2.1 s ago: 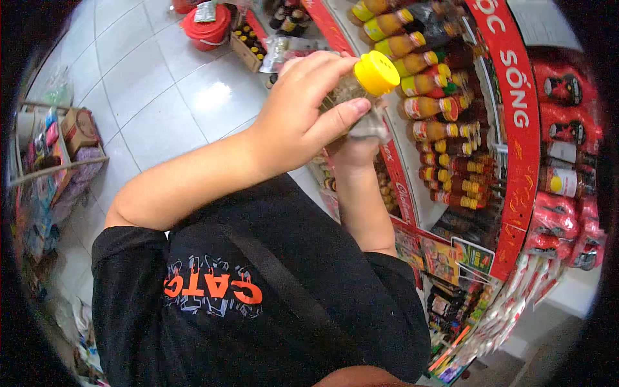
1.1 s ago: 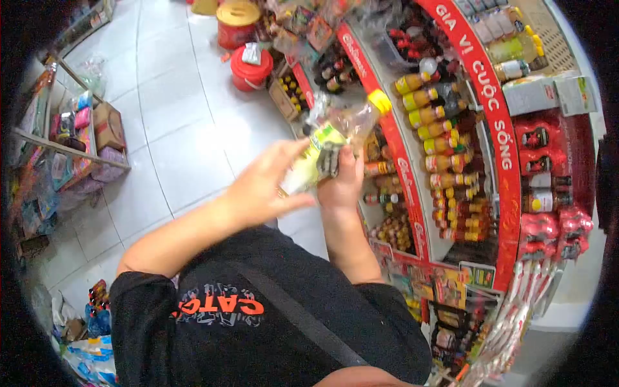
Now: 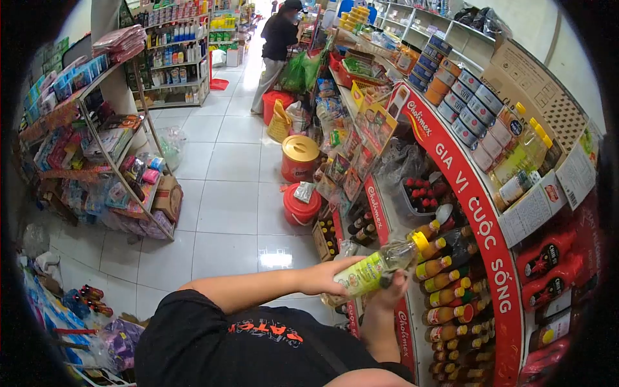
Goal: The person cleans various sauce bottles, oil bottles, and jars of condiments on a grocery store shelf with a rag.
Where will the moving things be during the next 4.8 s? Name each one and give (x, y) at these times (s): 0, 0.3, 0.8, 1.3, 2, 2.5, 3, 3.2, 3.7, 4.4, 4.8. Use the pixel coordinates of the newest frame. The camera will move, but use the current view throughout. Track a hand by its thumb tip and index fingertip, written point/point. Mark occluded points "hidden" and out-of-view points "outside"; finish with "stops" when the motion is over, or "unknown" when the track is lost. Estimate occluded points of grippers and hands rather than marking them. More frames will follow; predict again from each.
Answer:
yellow-capped cooking oil bottle: (373, 270) (357, 222) (362, 255) (345, 252) (319, 244) (308, 245) (353, 247) (386, 249) (503, 158) (516, 160) (516, 160)
grey cleaning rag: (389, 277) (339, 268) (338, 278) (321, 233) (307, 219) (293, 221) (385, 239) (421, 244) (514, 341) (510, 338) (517, 318)
green-lidded spice jar: (516, 188) (516, 188) (516, 188) (516, 188) (516, 188) (516, 188) (516, 188) (516, 188) (516, 188) (516, 188) (501, 176)
left hand: (348, 296)/(366, 259) (332, 257)/(346, 213) (331, 271)/(353, 235) (331, 245)/(333, 222) (309, 231)/(307, 212) (287, 233)/(300, 209) (368, 238)/(381, 211) (409, 249)/(421, 214) (544, 129)/(542, 122) (531, 170)/(537, 156) (499, 190)/(508, 164)
right hand: (394, 274)/(400, 249) (327, 269)/(350, 239) (351, 266)/(362, 225) (324, 254)/(348, 236) (308, 249)/(331, 225) (290, 242)/(315, 224) (350, 249)/(375, 233) (399, 266)/(425, 244) (509, 342)/(512, 356) (507, 332)/(504, 348) (511, 314)/(523, 328)

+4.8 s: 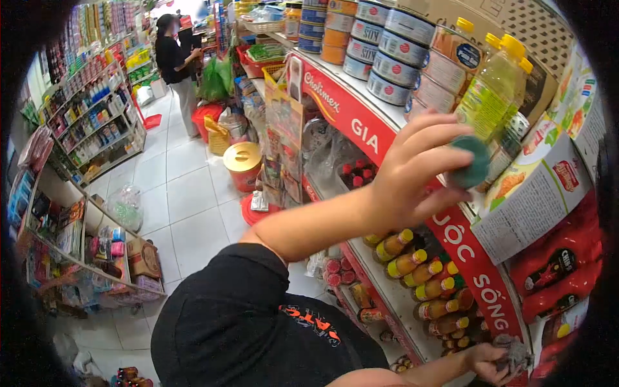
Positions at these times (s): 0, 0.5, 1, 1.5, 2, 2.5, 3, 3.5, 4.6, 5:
grey cleaning rag: (512, 354) (429, 319) (434, 280) (422, 265) (400, 242) (415, 264) (390, 284) (416, 282) (412, 278) (419, 274)
green-lidded spice jar: (462, 163) (430, 307) (402, 305) (391, 309) (388, 293) (390, 258) (378, 284) (393, 287) (395, 273) (395, 282)
left hand: (463, 198)/(473, 152) (400, 347)/(438, 305) (382, 327)/(420, 302) (372, 328)/(405, 302) (380, 299)/(398, 280) (388, 294)/(410, 211) (368, 299)/(415, 256) (382, 300)/(403, 271) (385, 293)/(399, 253) (382, 299)/(400, 260)
right hand: (502, 352)/(520, 364) (446, 313)/(462, 293) (407, 278)/(408, 258) (404, 260)/(395, 245) (414, 239)/(395, 232) (388, 285)/(433, 251) (407, 268)/(401, 259) (423, 299)/(418, 256) (399, 301)/(411, 258) (423, 293)/(408, 264)

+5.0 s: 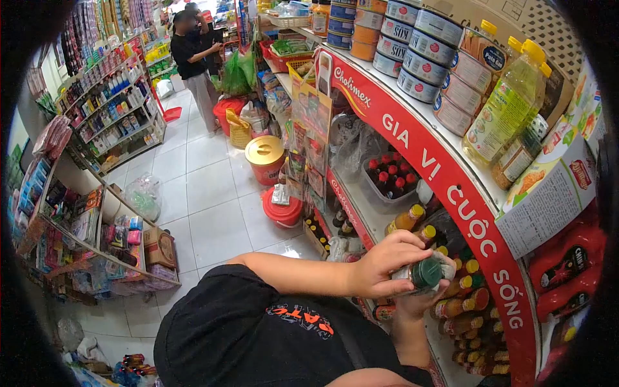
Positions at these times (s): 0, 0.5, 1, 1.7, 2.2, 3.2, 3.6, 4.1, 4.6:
grey cleaning rag: (444, 267) (435, 260) (425, 254) (422, 275) (472, 347) (498, 355) (495, 354) (492, 351) (488, 345)
green-lidded spice jar: (421, 274) (423, 275) (413, 294) (413, 182) hidden hidden hidden hidden hidden
left hand: (411, 289)/(429, 251) (406, 299)/(428, 257) (409, 290)/(426, 285) (425, 225)/(418, 155) (521, 171)/(531, 122) (525, 165)/(533, 147) (523, 159)/(522, 146) (519, 159)/(519, 148) (521, 166)/(525, 136)
right hand: (447, 285)/(433, 258) (438, 255)/(416, 244) (434, 252)/(417, 246) (428, 278)/(430, 261) (469, 323)/(447, 321) (491, 352)/(511, 340) (488, 348)/(508, 337) (484, 352)/(506, 340) (480, 350)/(503, 338)

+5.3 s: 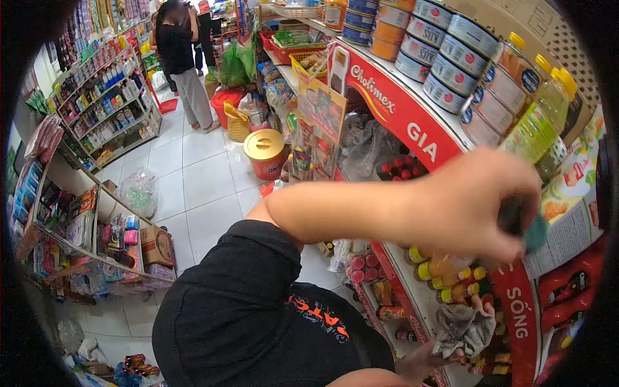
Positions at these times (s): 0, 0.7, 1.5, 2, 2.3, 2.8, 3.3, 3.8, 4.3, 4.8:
grey cleaning rag: (463, 330) (450, 345) (443, 357) (446, 354) (449, 336) (445, 327) (466, 331) (466, 344) (457, 335) (437, 338)
green-lidded spice jar: hidden (549, 158) (541, 192) (539, 181) (539, 181) (539, 181) hidden hidden hidden hidden
green-lidded spice jar: (511, 230) (472, 328) (464, 341) (460, 336) (450, 317) (453, 303) (448, 338) (461, 341) (466, 329) (442, 351)
left hand: (510, 247)/(516, 220) (564, 182)/(572, 160) (552, 193)/(565, 176) (469, 322)/(507, 297) (438, 334)/(471, 301) (438, 312)/(474, 278) (418, 324)/(454, 314) (432, 334)/(464, 288) (441, 327)/(467, 280) (433, 352)/(474, 308)
right hand: (455, 332)/(477, 314) (447, 337)/(474, 314) (439, 348)/(474, 333) (433, 347)/(468, 331) (442, 333)/(457, 318) (434, 321)/(462, 314) (460, 326)/(486, 317) (463, 343)/(484, 332) (452, 329)/(476, 324) (419, 348)/(453, 317)

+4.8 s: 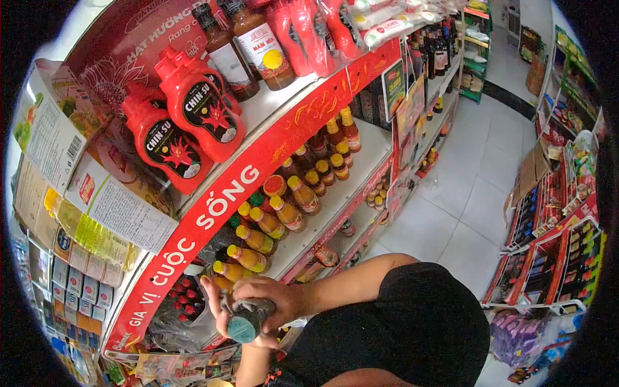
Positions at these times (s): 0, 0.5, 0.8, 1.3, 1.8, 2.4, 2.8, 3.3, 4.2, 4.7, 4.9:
grey cleaning rag: (253, 310) (260, 305) (270, 305) (322, 298) (362, 295) (390, 291) (403, 289) (414, 265) (337, 262) (304, 260) (331, 250)
green-lidded spice jar: (245, 323) (253, 319) (254, 309) (317, 301) (376, 317) (386, 307) (398, 291) (399, 269) (334, 290) (285, 272) (304, 284)
left hand: (246, 335)/(204, 297) (279, 331)/(236, 307) (285, 324)/(245, 290) (338, 321)/(328, 283) (384, 333)/(394, 309) (396, 317)/(403, 302) (403, 301)/(412, 284) (396, 275)/(396, 268) (311, 266)/(334, 262) (280, 285)/(279, 253) (315, 294)/(288, 265)
right hand: (262, 331)/(232, 297) (241, 290)/(230, 283) (245, 278)/(228, 280) (323, 275)/(304, 268) (377, 304)/(369, 294) (388, 293)/(384, 285) (399, 290)/(401, 283) (399, 278)/(417, 262) (324, 269)/(328, 250) (303, 296)/(293, 256) (336, 286)/(325, 258)

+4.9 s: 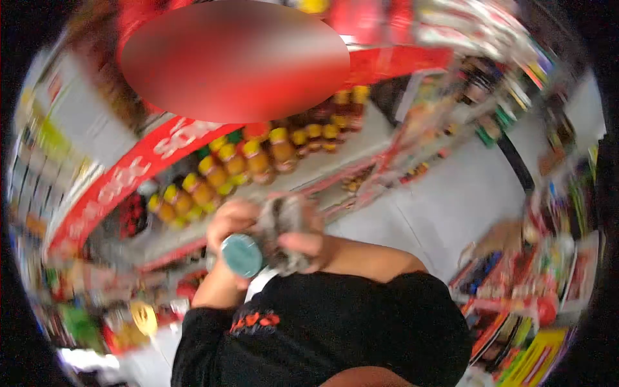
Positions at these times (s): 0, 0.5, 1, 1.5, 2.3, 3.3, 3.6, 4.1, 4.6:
grey cleaning rag: (283, 232) (339, 70) (332, 66) (332, 65) (343, 63) (291, 156) (285, 183) (315, 238) (349, 180)
green-lidded spice jar: (243, 255) (60, 221) (55, 145) hidden hidden hidden hidden hidden (68, 148)
red Chin-Su chili sauce bottle: (207, 23) (207, 23) (207, 23) (207, 23) (263, 55) (229, 181) (232, 171) (293, 186) (317, 171)
left hand: (250, 270)/(233, 229) (59, 271)/(44, 225) (60, 132)/(54, 139) (60, 147)/(41, 144) (263, 69)/(251, 21) (229, 224)/(171, 191) (245, 227)/(182, 137) (277, 249)/(205, 156) (315, 215)/(284, 129)
right hand: (274, 270)/(273, 241) (330, 83)/(339, 52) (319, 82)/(331, 53) (319, 84)/(331, 55) (317, 85)/(331, 61) (286, 206)/(278, 136) (284, 211)/(258, 136) (302, 165)/(264, 138) (346, 175)/(337, 117)

